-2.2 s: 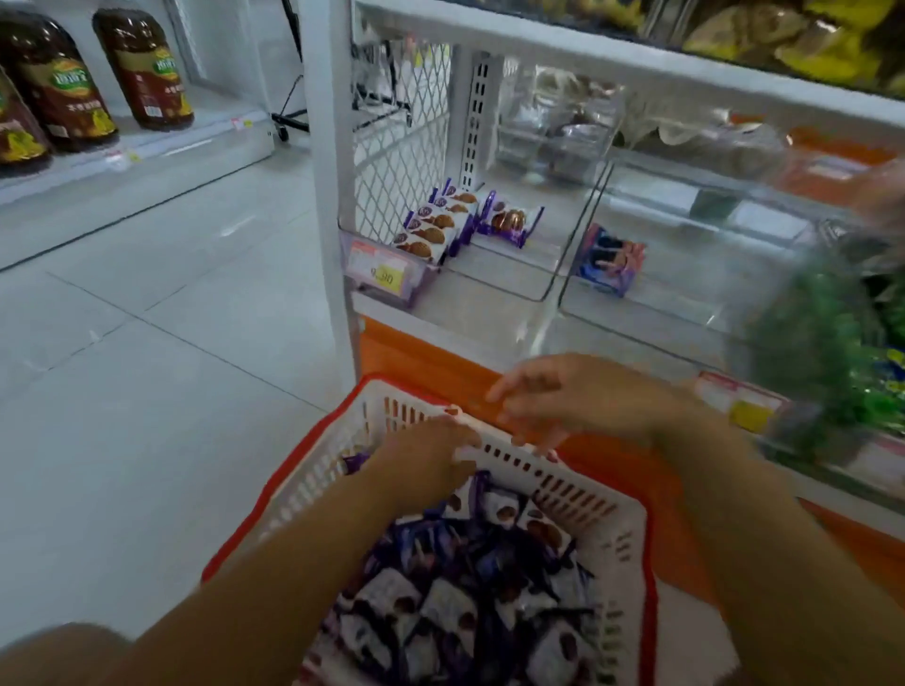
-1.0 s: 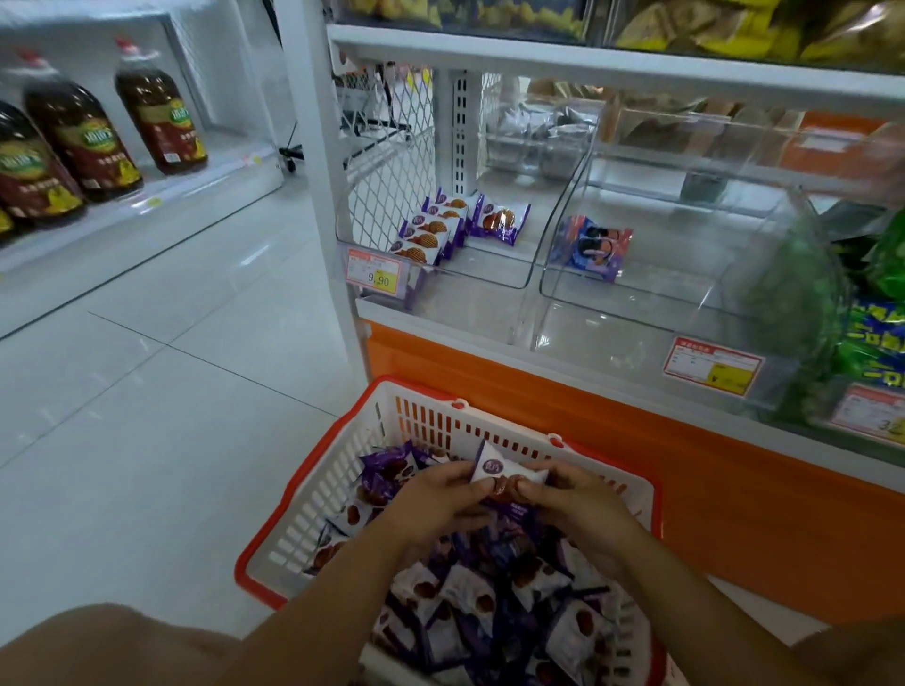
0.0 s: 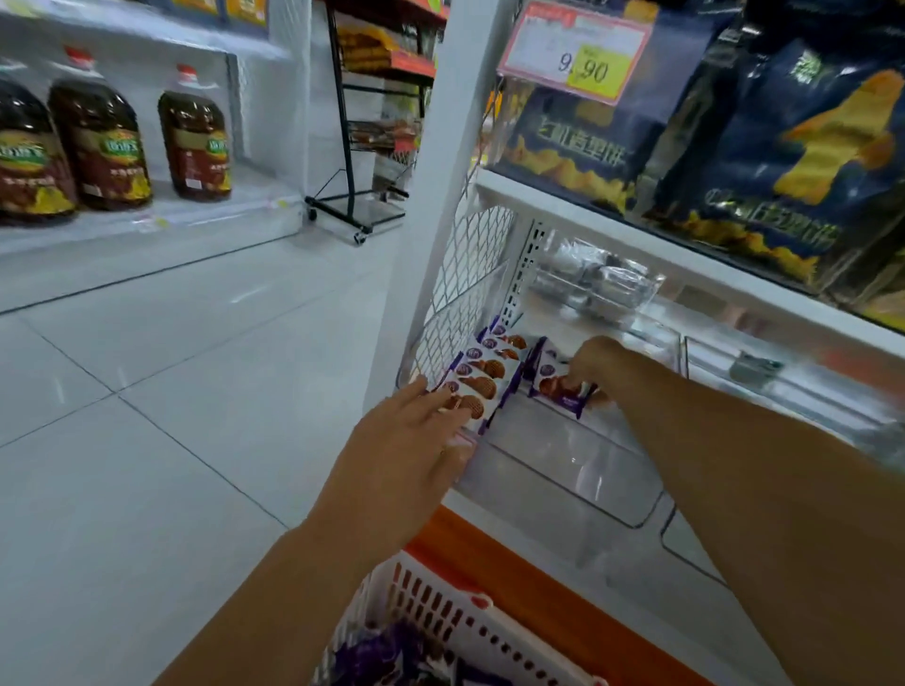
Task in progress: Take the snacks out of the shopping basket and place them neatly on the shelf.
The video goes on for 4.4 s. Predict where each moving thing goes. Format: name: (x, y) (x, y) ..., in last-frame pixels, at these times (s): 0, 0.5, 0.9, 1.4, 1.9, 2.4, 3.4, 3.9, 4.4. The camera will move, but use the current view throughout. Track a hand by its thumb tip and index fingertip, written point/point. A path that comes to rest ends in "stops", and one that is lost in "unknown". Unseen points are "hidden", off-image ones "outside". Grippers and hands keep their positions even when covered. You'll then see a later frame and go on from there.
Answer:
purple and white cookie packet: hidden hidden hidden outside outside outside (627, 617) (548, 403) (535, 399)
left hand: (470, 437)/(479, 392) (462, 436)/(476, 389) (510, 518)/(523, 484) outside outside outside (593, 583)/(599, 548) (447, 440)/(457, 395) (452, 437)/(456, 394)
right hand: (568, 390)/(580, 386) (546, 387)/(560, 388) (596, 390)/(596, 370) outside outside outside (651, 625)/(662, 593) (534, 404)/(545, 390) (526, 396)/(534, 398)

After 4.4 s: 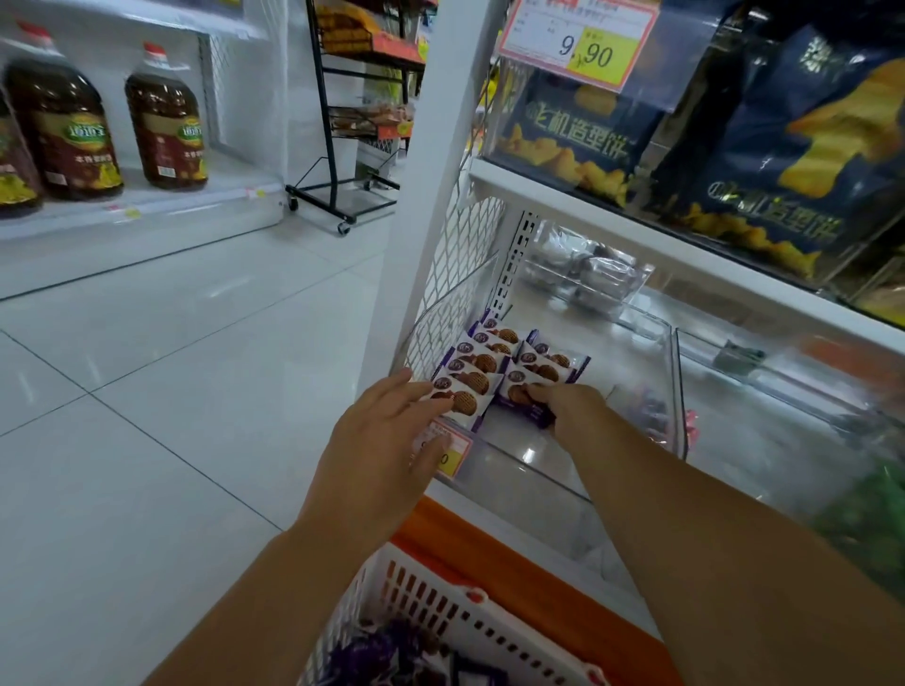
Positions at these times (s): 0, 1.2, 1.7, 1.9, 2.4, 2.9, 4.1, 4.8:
blue and pink cookie packet: hidden outside outside outside outside (776, 473) (665, 457) (665, 457)
left hand: (446, 437)/(450, 393) outside outside outside outside (710, 535)/(696, 451) (603, 627)/(608, 569) outside
right hand: (518, 391)/(526, 392) outside outside outside outside (765, 481)/(783, 493) (810, 496)/(820, 480) outside

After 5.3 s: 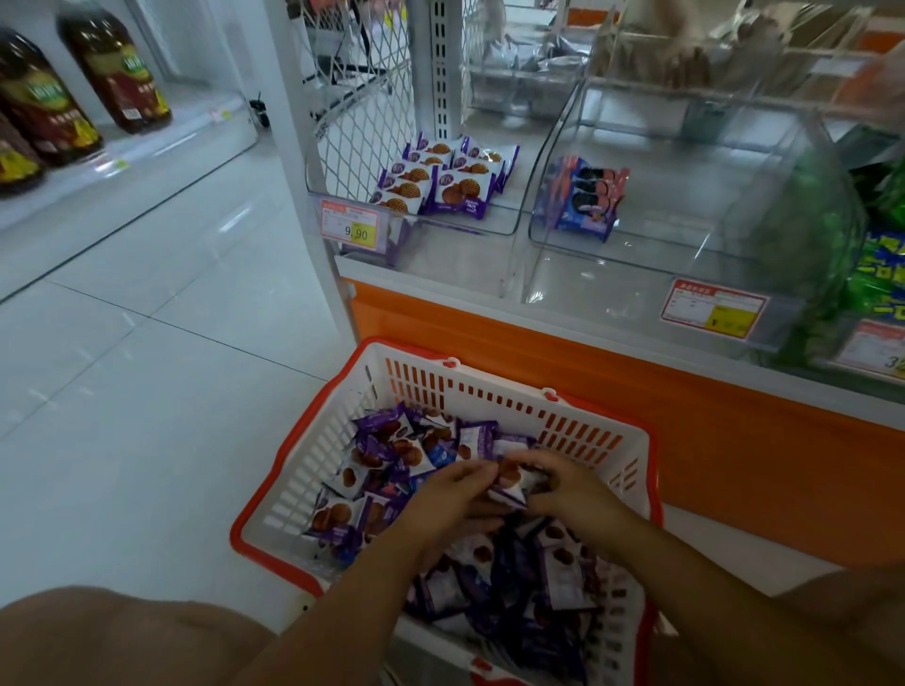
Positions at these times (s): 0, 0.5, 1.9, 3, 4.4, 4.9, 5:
purple and white cookie packet: (515, 481) (498, 464) (449, 210) (453, 203) stops
purple and white cookie packet: hidden hidden hidden (468, 547) (450, 322) (450, 219) (451, 220)
left hand: (493, 468)/(498, 465) (491, 457)/(499, 449) (358, 220)/(349, 167) (441, 565)/(449, 514) (427, 307)/(433, 275) (344, 222)/(322, 173) (344, 223)/(326, 172)
right hand: (519, 502)/(503, 449) (504, 463)/(493, 444) (439, 199)/(475, 196) (470, 572)/(462, 522) (454, 320)/(465, 290) (453, 202)/(474, 202) (455, 211)/(480, 211)

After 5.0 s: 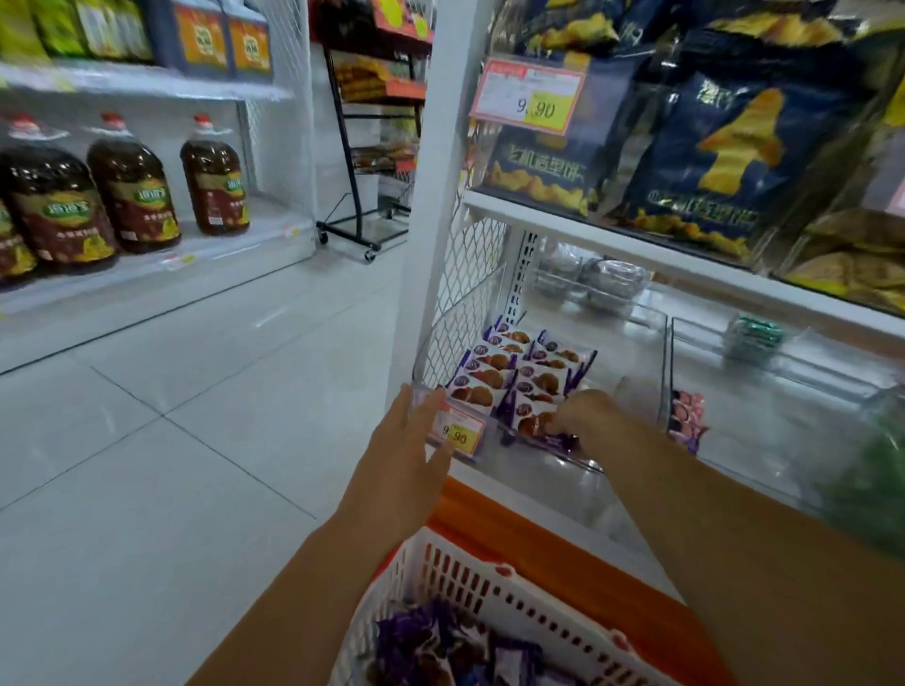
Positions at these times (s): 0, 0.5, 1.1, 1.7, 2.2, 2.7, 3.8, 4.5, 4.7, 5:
purple and white cookie packet: hidden hidden hidden outside (601, 652) (548, 404) (517, 452) stops
left hand: (456, 434)/(444, 375) (449, 441)/(438, 381) outside outside (567, 643)/(575, 620) (467, 418)/(457, 369) outside outside outside outside
right hand: (543, 413)/(562, 412) (524, 421)/(550, 403) outside outside (615, 657)/(597, 624) (556, 396)/(580, 387) outside outside outside outside

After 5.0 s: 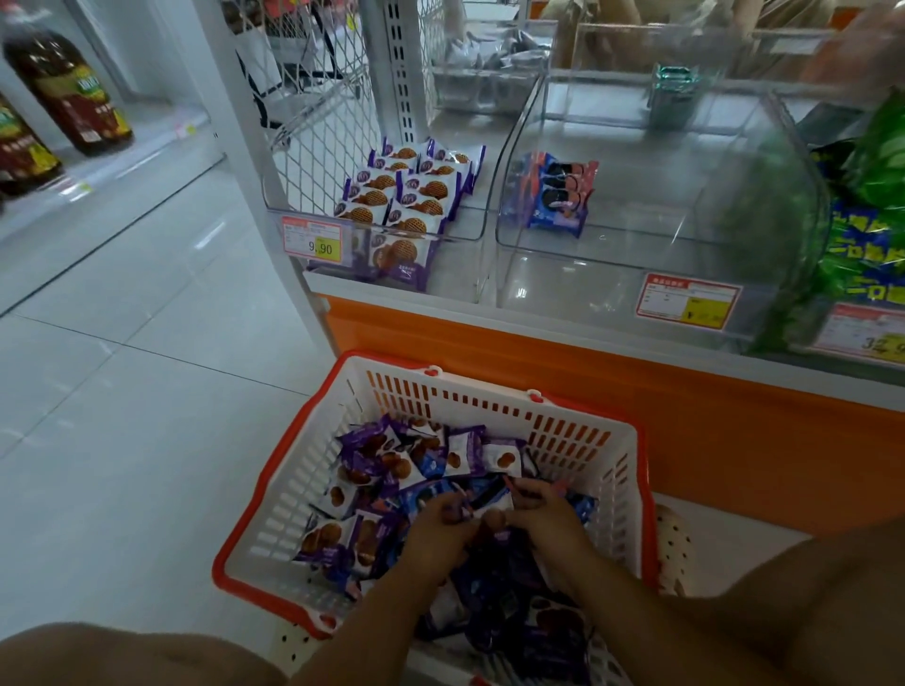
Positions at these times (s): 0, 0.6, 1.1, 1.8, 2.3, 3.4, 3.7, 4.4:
purple and white cookie packet: (492, 512) (486, 459) (432, 254) (478, 152) (486, 171) stops
purple and white cookie packet: hidden hidden hidden hidden hidden (537, 540) (529, 516) (489, 473)
left hand: (477, 518)/(466, 501) (474, 455)/(477, 452) (413, 220)/(428, 221) (355, 182)/(370, 163) (361, 192)/(373, 194) (447, 572)/(444, 511) (469, 509)/(460, 515) (479, 475)/(487, 453)
right hand: (497, 514)/(505, 486) (511, 446)/(503, 416) (457, 257)/(453, 237) (504, 138)/(495, 125) (485, 181)/(503, 152) (538, 555)/(545, 501) (519, 522)/(537, 509) (508, 475)/(504, 451)

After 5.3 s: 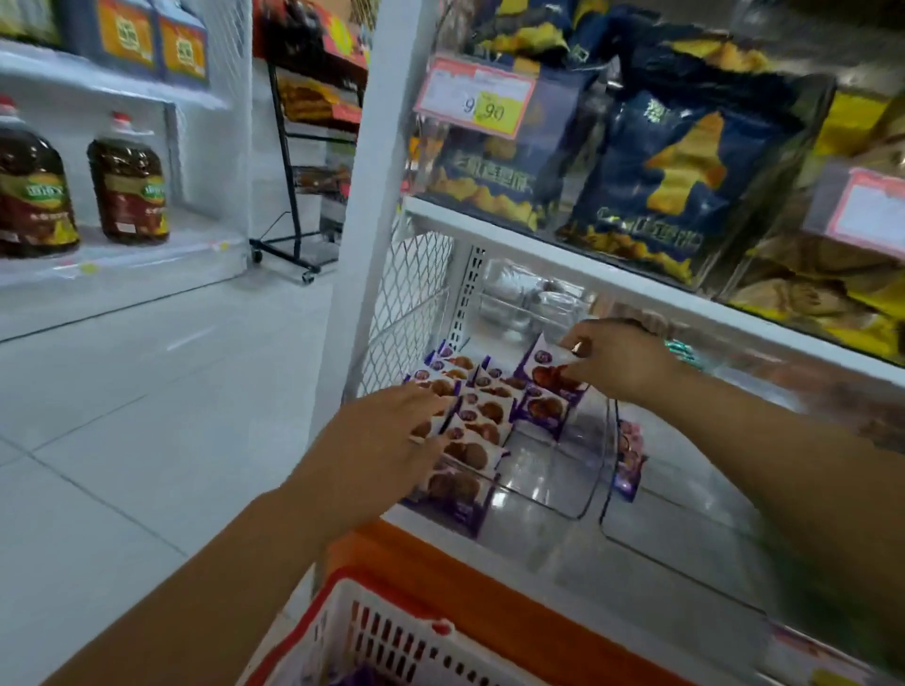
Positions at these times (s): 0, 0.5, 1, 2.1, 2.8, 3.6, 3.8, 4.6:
purple and white cookie packet: (554, 371) (542, 419) stops
blue and pink cookie packet: hidden hidden hidden outside outside (690, 655) (709, 474) (604, 481)
left hand: (453, 427)/(464, 382) (436, 439)/(440, 388) (435, 432)/(440, 379) outside outside (690, 681)/(677, 644) (674, 503)/(650, 429) (621, 494)/(613, 416)
right hand: (559, 367)/(560, 346) (554, 419)/(545, 393) (548, 418)/(546, 396) outside outside outside/(733, 657) (728, 493)/(739, 468) (599, 487)/(607, 481)

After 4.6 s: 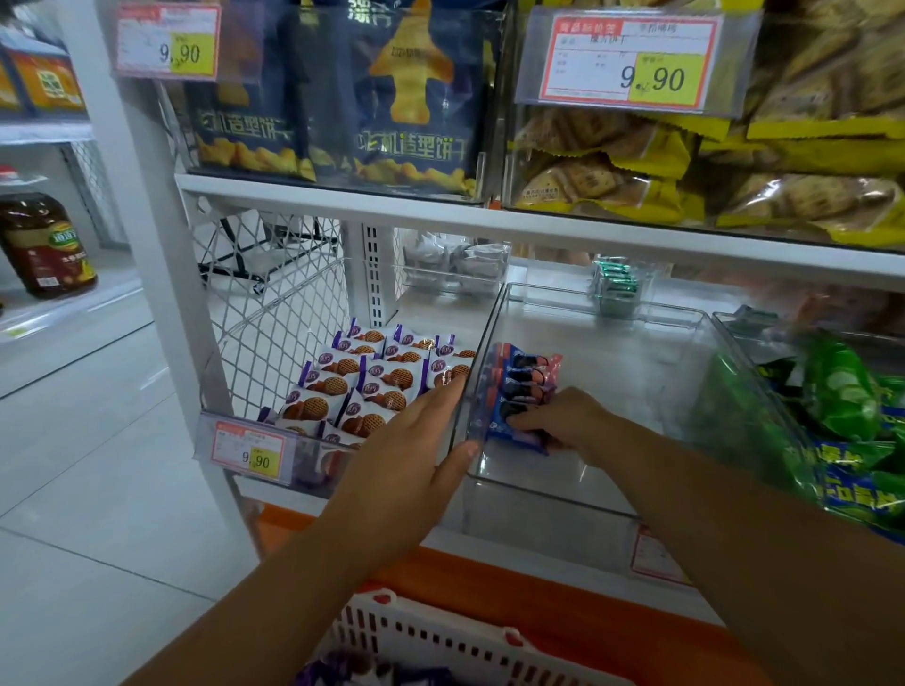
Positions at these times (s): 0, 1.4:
left hand: (478, 433)/(465, 355) outside
right hand: (509, 429)/(520, 421) outside

